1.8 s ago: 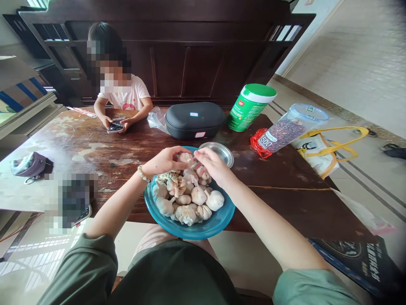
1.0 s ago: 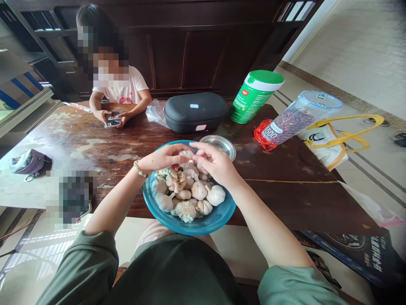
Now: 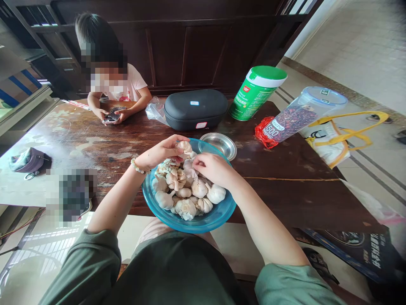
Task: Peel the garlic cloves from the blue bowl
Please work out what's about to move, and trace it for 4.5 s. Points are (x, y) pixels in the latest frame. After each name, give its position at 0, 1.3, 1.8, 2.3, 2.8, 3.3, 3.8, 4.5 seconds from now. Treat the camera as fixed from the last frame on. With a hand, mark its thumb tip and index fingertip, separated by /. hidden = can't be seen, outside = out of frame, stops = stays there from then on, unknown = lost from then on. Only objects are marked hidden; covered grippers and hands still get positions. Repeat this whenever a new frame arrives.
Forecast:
garlic bulb: (184, 148) (185, 161) (185, 161) (187, 161) (188, 160) (183, 151) (184, 154) (185, 156)
left hand: (188, 151)/(189, 141) (193, 155)/(196, 155) (192, 154)/(195, 154) (190, 155)/(197, 153) (190, 158)/(196, 151) (186, 143)/(188, 143) (188, 149)/(186, 146) (188, 155)/(187, 147)
right hand: (196, 164)/(195, 166) (192, 160)/(194, 164) (194, 159)/(192, 161) (195, 160)/(194, 161) (199, 157)/(198, 158) (197, 161)/(196, 165) (191, 158)/(194, 162) (191, 159)/(195, 162)

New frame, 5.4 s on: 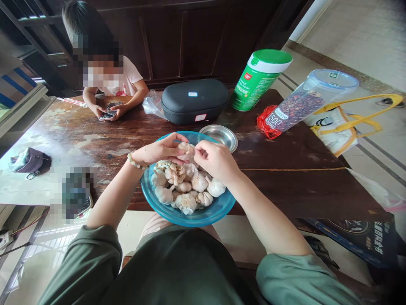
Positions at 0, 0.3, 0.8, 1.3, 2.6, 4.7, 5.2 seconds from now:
garlic bulb: (186, 152) (185, 151) (181, 143) (184, 150) (185, 147) (183, 146) (183, 150)
left hand: (187, 152)/(187, 143) (185, 149)/(189, 141) (184, 143)/(188, 135) (186, 150)/(193, 141) (184, 148)/(190, 139) (187, 151)/(189, 140) (189, 158)/(193, 146)
right hand: (198, 153)/(198, 157) (198, 152)/(199, 157) (195, 156)/(195, 159) (191, 151)/(193, 153) (195, 150)/(193, 145) (199, 188)/(184, 181) (191, 150)/(187, 152)

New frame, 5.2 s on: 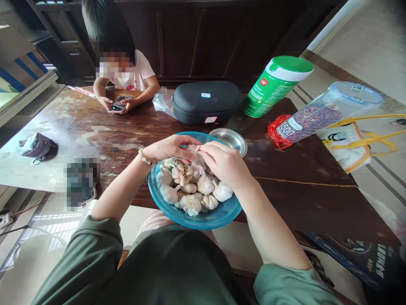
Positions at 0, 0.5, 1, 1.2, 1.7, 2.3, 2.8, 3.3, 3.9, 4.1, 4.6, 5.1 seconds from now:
right hand: (202, 151)/(197, 153) (202, 151)/(195, 143) (202, 154)/(199, 160) (202, 154)/(204, 161) (201, 151)/(201, 155) (202, 153)/(198, 150) (203, 154)/(201, 152) (203, 154)/(199, 152) (208, 153)/(207, 156) (210, 153)/(210, 155) (203, 157)/(200, 149) (201, 153)/(198, 150)

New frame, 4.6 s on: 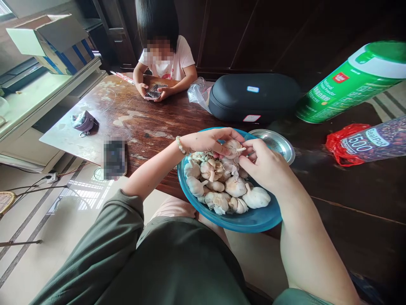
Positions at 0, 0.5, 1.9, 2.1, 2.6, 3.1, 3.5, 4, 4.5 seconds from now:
left hand: (234, 158)/(243, 145) (236, 160)/(240, 147) (246, 156)/(239, 155) (241, 165)/(244, 153) (240, 163)/(248, 150) (242, 157)/(245, 146) (234, 167)/(244, 148) (237, 163)/(239, 145) (237, 158)/(238, 141)
right hand: (241, 157)/(239, 148) (241, 152)/(238, 149) (237, 155)/(233, 152) (240, 153)/(238, 155) (240, 154)/(244, 159) (238, 154)/(237, 150) (245, 153)/(241, 152) (247, 153)/(243, 156) (258, 149)/(255, 151)

